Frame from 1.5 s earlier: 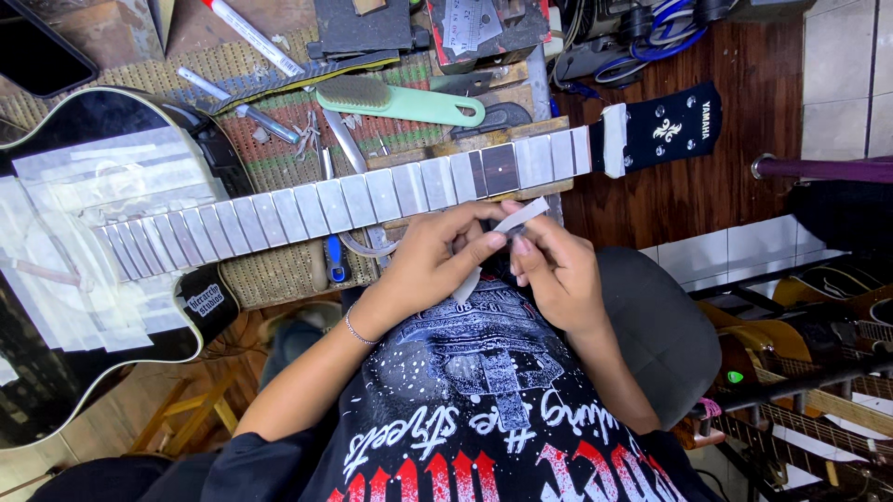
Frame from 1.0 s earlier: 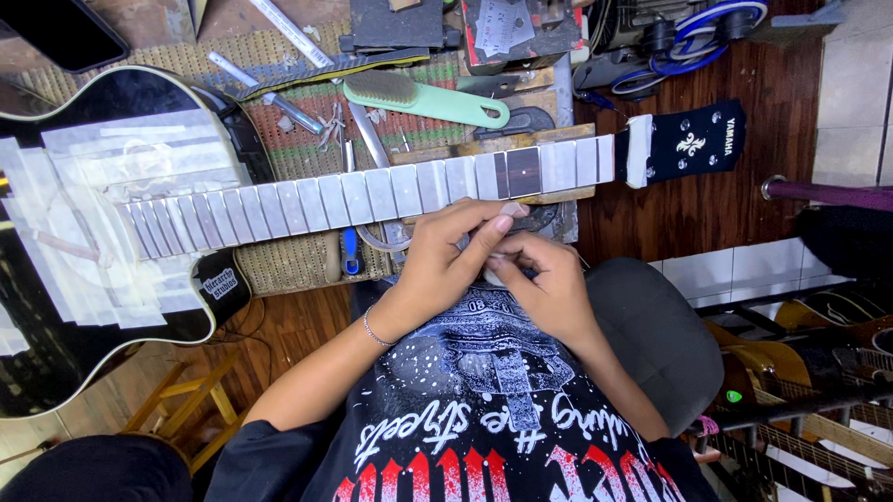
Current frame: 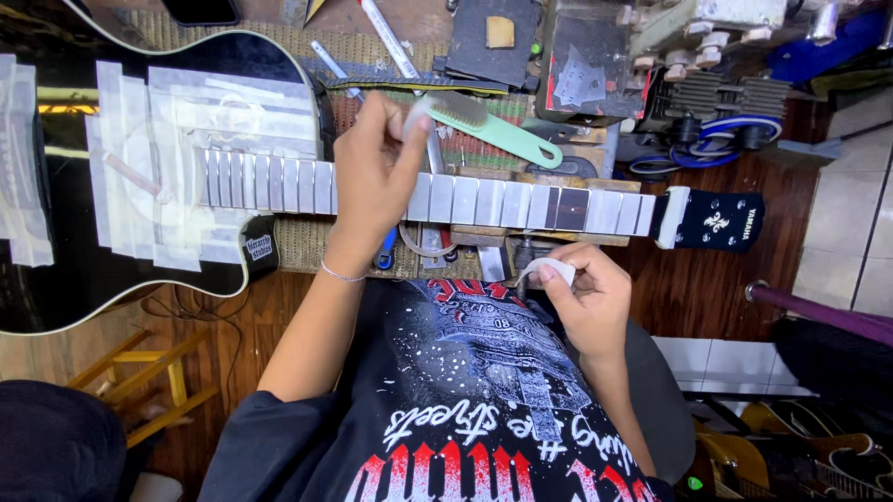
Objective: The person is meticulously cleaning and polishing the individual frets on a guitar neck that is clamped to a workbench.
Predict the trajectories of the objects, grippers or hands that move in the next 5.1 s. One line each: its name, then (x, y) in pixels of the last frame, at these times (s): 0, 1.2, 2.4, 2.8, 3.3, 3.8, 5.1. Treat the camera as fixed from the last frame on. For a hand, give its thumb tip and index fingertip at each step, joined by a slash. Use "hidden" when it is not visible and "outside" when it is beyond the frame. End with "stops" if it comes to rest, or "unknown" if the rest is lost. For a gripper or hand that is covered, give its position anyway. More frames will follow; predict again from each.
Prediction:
strip of white masking tape: (547, 269) (567, 234) (565, 211) (563, 208) stops
left hand: (409, 111)/(396, 141) (560, 232)/(573, 210) (566, 188)/(563, 181) (570, 189)/(566, 181) (574, 189)/(569, 189) (572, 184)/(560, 186) (564, 204)/(564, 185)
right hand: (544, 264)/(556, 283) (542, 253)/(534, 251) (580, 233)/(557, 240) (585, 222)/(541, 240) (565, 229)/(539, 240) stops

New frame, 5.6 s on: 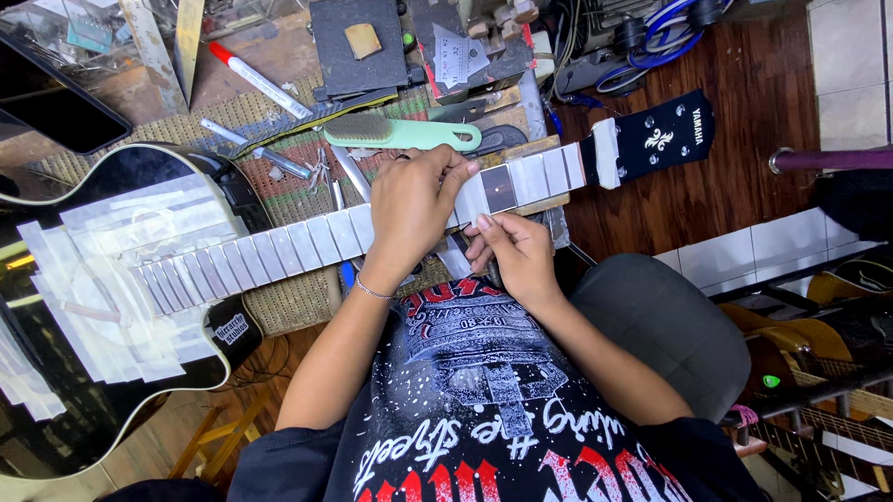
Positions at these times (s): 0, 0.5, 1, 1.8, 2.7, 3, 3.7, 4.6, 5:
left hand: (469, 164)/(461, 177) (470, 180)/(470, 158) (467, 174)/(474, 159) (472, 192)/(487, 162) (475, 217)/(481, 154) (475, 192)/(485, 152) (482, 190)/(493, 151) (476, 209)/(493, 126) (478, 218)/(487, 128)
right hand: (482, 216)/(469, 232) (481, 217)/(467, 232) (482, 216)/(469, 232) (482, 220)/(468, 232) (489, 228)/(473, 234) (517, 233)/(503, 235) (532, 251)/(563, 227) (530, 257)/(562, 236) (534, 262)/(562, 234)

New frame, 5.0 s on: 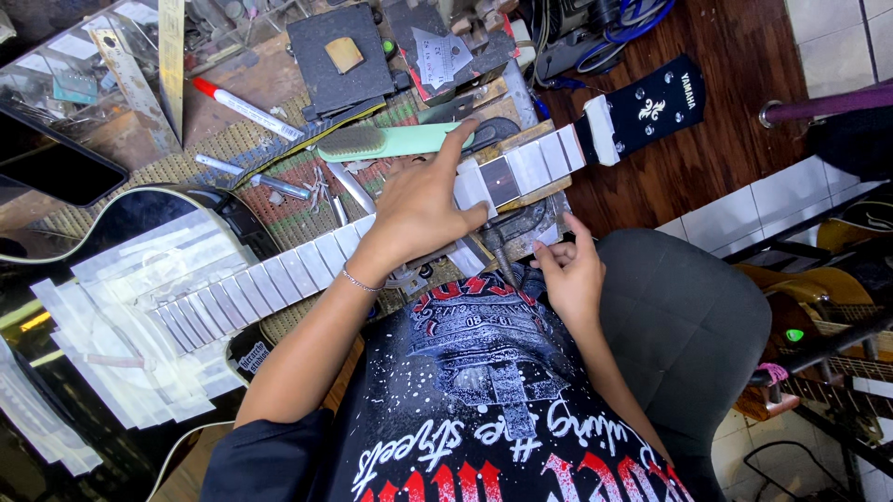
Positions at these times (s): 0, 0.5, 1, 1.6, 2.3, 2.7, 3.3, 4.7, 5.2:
small razor blade: (555, 234) (574, 225) (501, 195) (472, 153) (480, 147) (483, 155) (503, 189) (477, 149) (489, 173)
left hand: (478, 212)/(474, 122) (478, 180)/(483, 159) (479, 170)/(486, 164) (481, 163)/(486, 163) (478, 158)/(485, 162) (472, 155)/(483, 161) (472, 155)/(483, 161) (483, 184)/(485, 170) (482, 184)/(484, 170)
right hand: (540, 248)/(565, 216) (573, 237)/(589, 220) (509, 205)/(511, 195) (491, 194)/(489, 196) (492, 190)/(492, 196) (501, 202)/(499, 208) (516, 229)/(510, 230) (495, 197)/(497, 207) (507, 217)/(506, 225)

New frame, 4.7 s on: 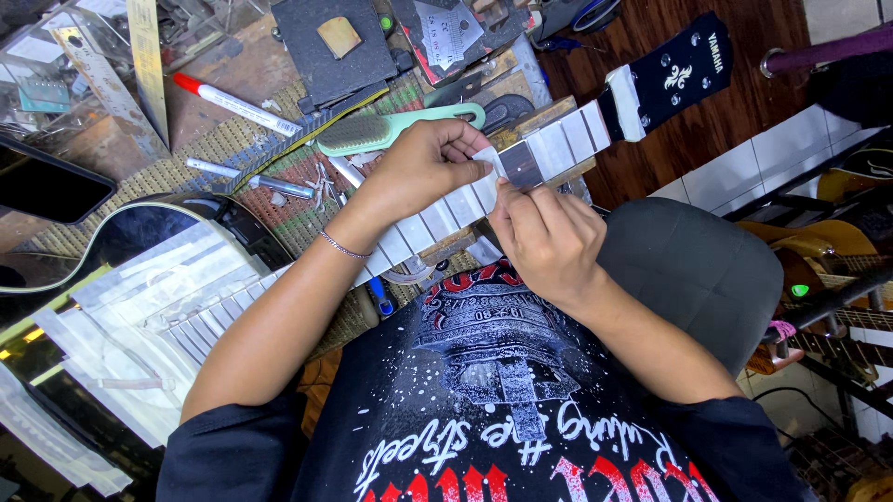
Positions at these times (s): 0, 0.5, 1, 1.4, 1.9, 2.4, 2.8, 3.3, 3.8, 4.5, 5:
strip of white masking tape: (488, 185) (491, 183) (494, 181) (495, 186) (494, 183) (488, 184) (489, 187) (487, 189) (491, 187) (478, 184) (446, 180)
small razor blade: (500, 176) (510, 197) (516, 213) (518, 223) (517, 222) (499, 179) (499, 176) (498, 176) (508, 194) (519, 227) (532, 224)
thin masking tape offcut: hidden hidden hidden hidden hidden (491, 157) (491, 158) (490, 158) (494, 158) (498, 170) (457, 140)
left hand: (487, 171)/(488, 154) (487, 171)/(487, 154) (486, 169)/(486, 152) (486, 172)/(487, 155) (486, 171)/(486, 154) (489, 178)/(489, 155) (491, 171)/(489, 154) (491, 171)/(489, 154) (490, 174)/(488, 154) (492, 186)/(501, 164) (471, 152)/(455, 150)
right hand: (503, 189)/(505, 199) (517, 209)/(516, 218) (528, 221)/(523, 228) (529, 232)/(524, 238) (528, 232)/(525, 236) (503, 189)/(496, 191) (502, 187)/(496, 186) (500, 186)/(495, 187) (512, 204)/(508, 207) (522, 234)/(519, 237) (538, 239)/(537, 229)

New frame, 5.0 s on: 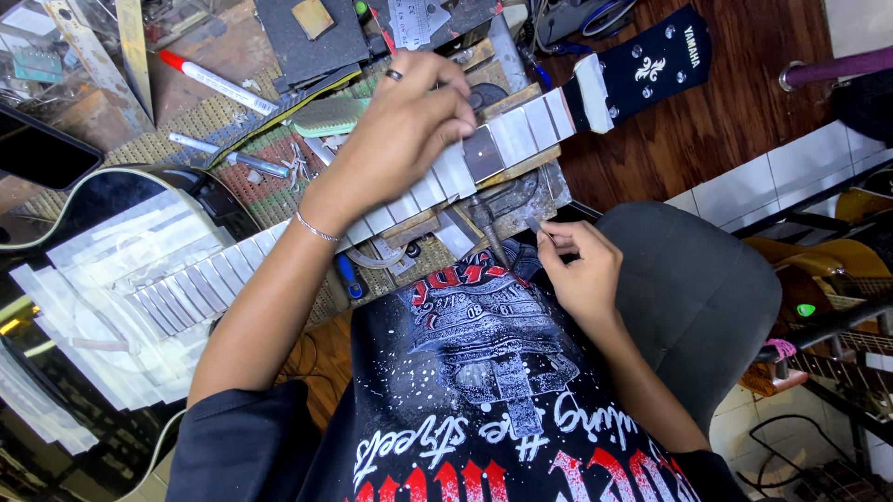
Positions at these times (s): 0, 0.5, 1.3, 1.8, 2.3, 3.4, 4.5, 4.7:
black Yamaha acoustic guitar: (205, 286) (205, 286) (205, 286) (205, 286) (205, 286) (205, 286) (188, 305) (191, 302)
strip of white masking tape: (453, 173) (453, 173) (453, 170) (458, 167) (461, 179) (450, 174) (430, 184) (430, 184)
small razor blade: (536, 222) (523, 219) (550, 197) hidden hidden hidden hidden hidden
thin masking tape offcut: (465, 128) (392, 70) hidden hidden hidden hidden hidden hidden
left hand: (478, 141)/(462, 139) (384, 53)/(386, 57) (442, 192)/(456, 145) (464, 184)/(450, 139) (446, 149)/(458, 137) (469, 194)/(434, 115) (408, 111)/(424, 105) (419, 116)/(431, 108)
right hand: (542, 236)/(541, 227) (526, 230)/(530, 214) (549, 202)/(554, 217) (487, 192)/(487, 206) (482, 193)/(482, 208) (501, 211)/(501, 218) (589, 134)/(565, 153) (612, 122)/(573, 143)

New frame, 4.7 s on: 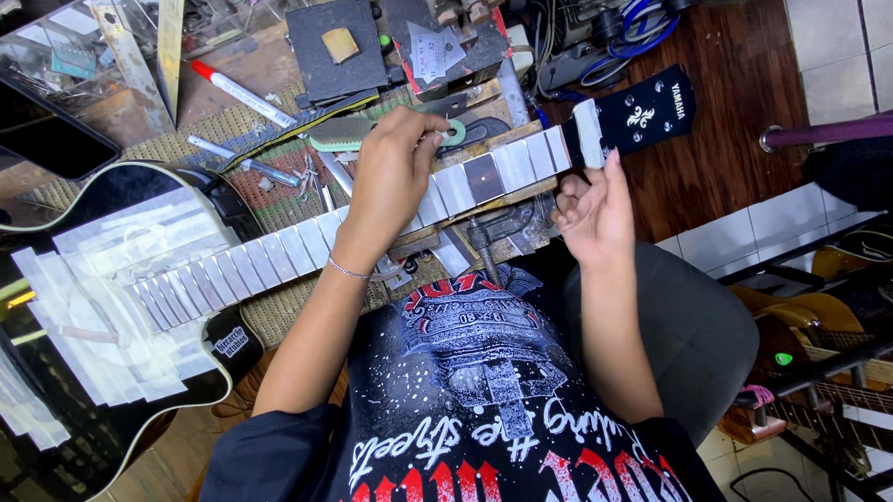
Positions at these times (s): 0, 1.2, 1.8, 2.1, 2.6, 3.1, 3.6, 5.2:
black Yamaha acoustic guitar: (209, 282) (174, 301) (155, 311) (177, 304) stops
left hand: (437, 134)/(449, 128) (287, 161)/(303, 132) (331, 184)/(325, 207) (337, 174)/(338, 185) (440, 223)/(432, 170) (439, 231)/(419, 190) (198, 407)/(49, 396) outside
right hand: (610, 157)/(574, 173) (597, 158)/(579, 175) (582, 153)/(566, 153) (616, 138)/(599, 158) (619, 132)/(604, 153) (604, 142)/(580, 207) (164, 426)/(152, 295) outside

